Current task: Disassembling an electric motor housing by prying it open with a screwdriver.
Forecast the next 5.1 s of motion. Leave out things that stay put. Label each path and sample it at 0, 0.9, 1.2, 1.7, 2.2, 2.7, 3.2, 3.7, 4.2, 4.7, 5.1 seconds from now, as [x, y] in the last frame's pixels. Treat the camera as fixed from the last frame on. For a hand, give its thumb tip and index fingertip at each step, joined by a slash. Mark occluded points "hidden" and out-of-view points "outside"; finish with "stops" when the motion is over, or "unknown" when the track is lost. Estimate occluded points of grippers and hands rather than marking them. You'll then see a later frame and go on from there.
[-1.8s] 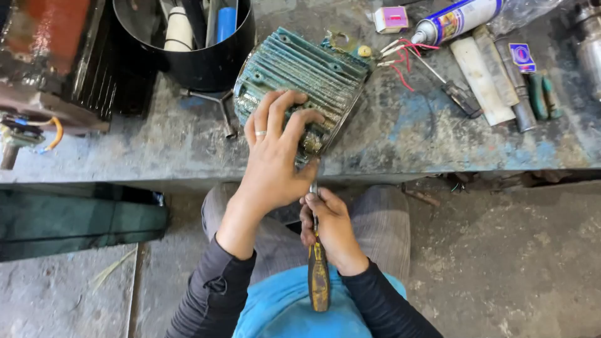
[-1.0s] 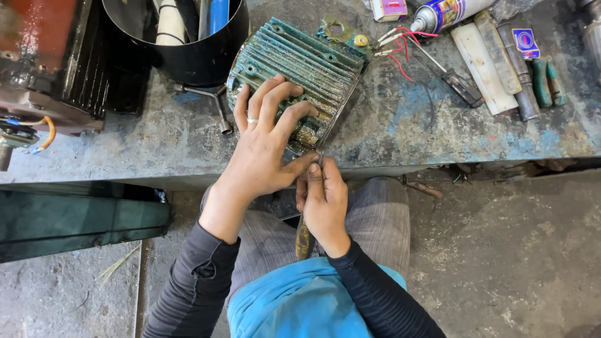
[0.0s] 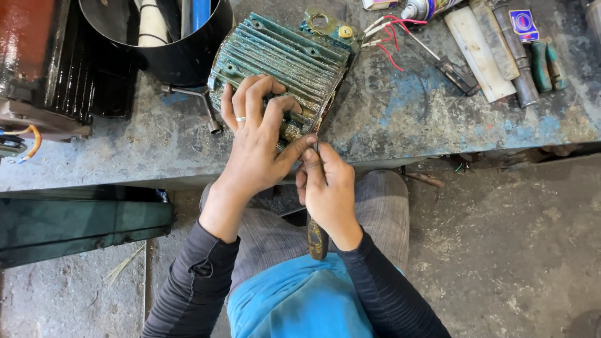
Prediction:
teal finned motor housing: [280, 79] [284, 83] [284, 75] [283, 72] [269, 72] [263, 92] [259, 97] [264, 97] [259, 96] [264, 92] [258, 94]
yellow-handled flat screwdriver: [316, 202] [322, 207] [368, 215] [365, 227] [360, 143] [357, 143] [356, 147] [354, 141] [351, 140] [348, 143] [354, 145]
left hand: [315, 135]/[294, 108] [304, 149]/[296, 116] [332, 119]/[288, 112] [308, 133]/[314, 94] [273, 141]/[275, 97] [328, 139]/[329, 128] [332, 133]/[330, 122] [326, 135]/[333, 128] [318, 139]/[319, 127] [323, 134]/[323, 125] [327, 136]/[324, 125]
right hand: [306, 151]/[304, 168] [310, 144]/[316, 160] [357, 158]/[348, 176] [364, 204]/[349, 211] [348, 135]/[350, 144] [343, 130]/[345, 133] [340, 140]/[343, 131] [340, 130]/[340, 127] [331, 129]/[339, 135] [338, 137]/[338, 129] [346, 140]/[347, 135]

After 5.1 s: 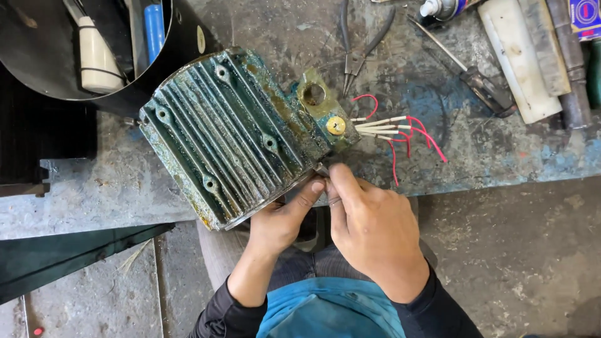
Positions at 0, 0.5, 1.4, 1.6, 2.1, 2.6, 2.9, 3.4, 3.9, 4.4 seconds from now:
yellow-handled flat screwdriver: [349, 205] [354, 199] [355, 195] [353, 196] [355, 201] [345, 212] [374, 233] [371, 215] [354, 200] [369, 211]
left hand: [318, 189]/[315, 170] [323, 185]/[317, 172] [332, 173]/[325, 167] [337, 177]/[327, 170] [326, 190]/[326, 173] [307, 201]/[312, 182] [314, 201]/[323, 200] [316, 185]/[321, 166] [326, 183]/[326, 169] [321, 187]/[326, 175]
right hand: [340, 197]/[341, 194] [341, 189]/[341, 182] [334, 175]/[332, 184] [331, 175]/[328, 183] [342, 185]/[344, 188] [318, 198]/[327, 196] [359, 214]/[357, 232] [358, 205]/[350, 199] [346, 185]/[338, 180] [359, 199]/[350, 197]

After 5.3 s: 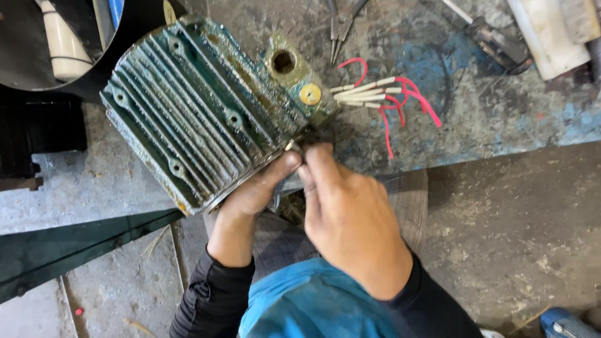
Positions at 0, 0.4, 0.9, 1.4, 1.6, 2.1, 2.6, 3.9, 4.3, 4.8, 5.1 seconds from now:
yellow-handled flat screwdriver: [324, 188] [334, 178] [337, 178] [333, 178] [336, 177] [336, 176] [340, 174] [326, 189] [322, 191] [308, 201] [308, 203]
left hand: [297, 158]/[307, 130] [306, 147]/[309, 125] [316, 144]/[314, 137] [301, 148]/[317, 151] [304, 155]/[317, 157] [306, 150]/[320, 149] [312, 155]/[322, 149] [296, 162]/[299, 153] [293, 161]/[299, 149] [278, 157]/[286, 150] [279, 153]/[289, 149]
right hand: [306, 172]/[307, 158] [316, 163]/[318, 162] [318, 161]/[318, 164] [319, 159]/[307, 156] [321, 160]/[317, 158] [320, 160]/[315, 164] [324, 158]/[319, 159] [305, 177]/[306, 163] [296, 179]/[298, 166] [278, 184]/[281, 170] [282, 186]/[288, 174]

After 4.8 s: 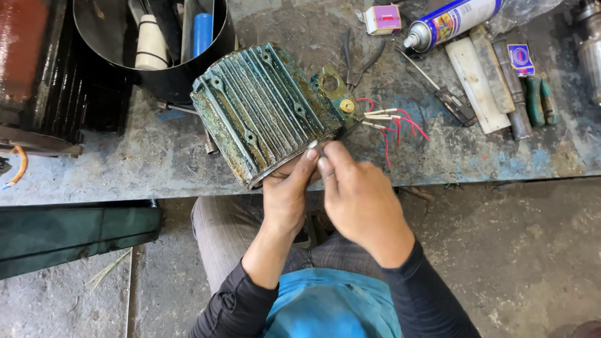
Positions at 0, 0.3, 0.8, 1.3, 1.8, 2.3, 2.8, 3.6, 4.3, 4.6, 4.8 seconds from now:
teal finned motor housing: [263, 113] [263, 117] [265, 114] [261, 116] [261, 116] [258, 122] [247, 121] [256, 116] [266, 113] stops
yellow-handled flat screwdriver: [341, 180] [341, 182] [333, 183] [328, 187] [308, 200] [296, 214] [302, 209] [360, 169] stops
left hand: [314, 151]/[318, 148] [316, 148]/[321, 148] [304, 155]/[310, 160] [299, 164]/[306, 166] [286, 168]/[292, 176] [270, 185]/[272, 202] [276, 182]/[281, 200] [337, 139]/[339, 136] [329, 141]/[330, 139] [328, 139]/[329, 140] [334, 140]/[334, 140]
right hand: [323, 162]/[320, 157] [326, 164]/[325, 160] [317, 167]/[318, 161] [307, 174]/[314, 168] [290, 189]/[295, 177] [271, 201]/[284, 194] [277, 200]/[290, 186] [342, 153]/[351, 154] [337, 153]/[336, 153] [340, 151]/[338, 156] [343, 151]/[344, 156]

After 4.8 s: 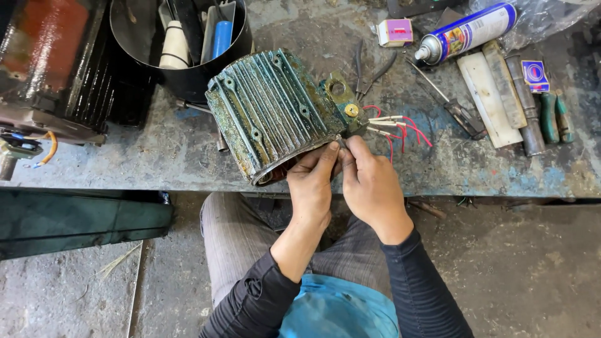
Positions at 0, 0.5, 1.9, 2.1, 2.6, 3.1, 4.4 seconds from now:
teal finned motor housing: [273, 115] [274, 113] [283, 116] [281, 120] [280, 128] [280, 128] [275, 118]
yellow-handled flat screwdriver: [360, 172] [356, 175] [365, 165] [365, 167] [351, 274] [384, 241] [468, 177]
left hand: [336, 144]/[337, 145] [327, 146]/[329, 147] [344, 139]/[343, 141] [341, 142]/[345, 144] [277, 217]/[284, 209] [223, 141]/[202, 107] [256, 190]/[219, 145]
right hand: [344, 155]/[346, 160] [339, 157]/[341, 160] [347, 148]/[346, 151] [347, 148]/[346, 155] [339, 284]/[335, 266] [367, 259]/[379, 223] [447, 206]/[488, 166]

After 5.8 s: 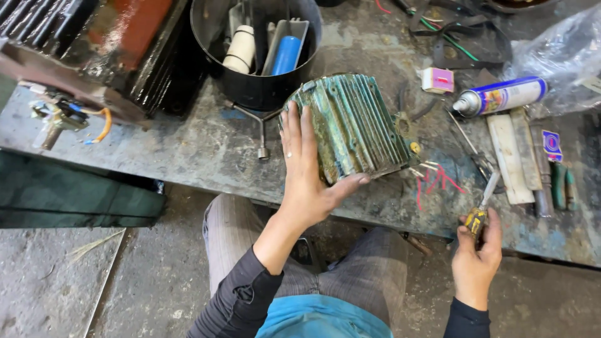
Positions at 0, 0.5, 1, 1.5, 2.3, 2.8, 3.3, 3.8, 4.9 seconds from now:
teal finned motor housing: [347, 128] [343, 130] [334, 135] stops
yellow-handled flat screwdriver: [480, 212] [357, 245] [329, 242] [330, 243] [325, 239] [314, 228] [312, 231] [309, 226] [338, 258]
left hand: [366, 178]/[305, 111] [314, 190]/[284, 120] [305, 197]/[277, 129] [306, 196]/[278, 130] [307, 199]/[278, 132] [307, 197]/[279, 132] [302, 196]/[276, 129] [302, 198]/[274, 131] [271, 167]/[272, 162]
right hand: [466, 228]/[488, 209] [360, 277]/[365, 237] [334, 278]/[329, 239] [338, 273]/[335, 228] [333, 271]/[330, 225] [320, 261]/[317, 214] [321, 259]/[316, 216] [311, 254]/[314, 205] [345, 287]/[343, 250]

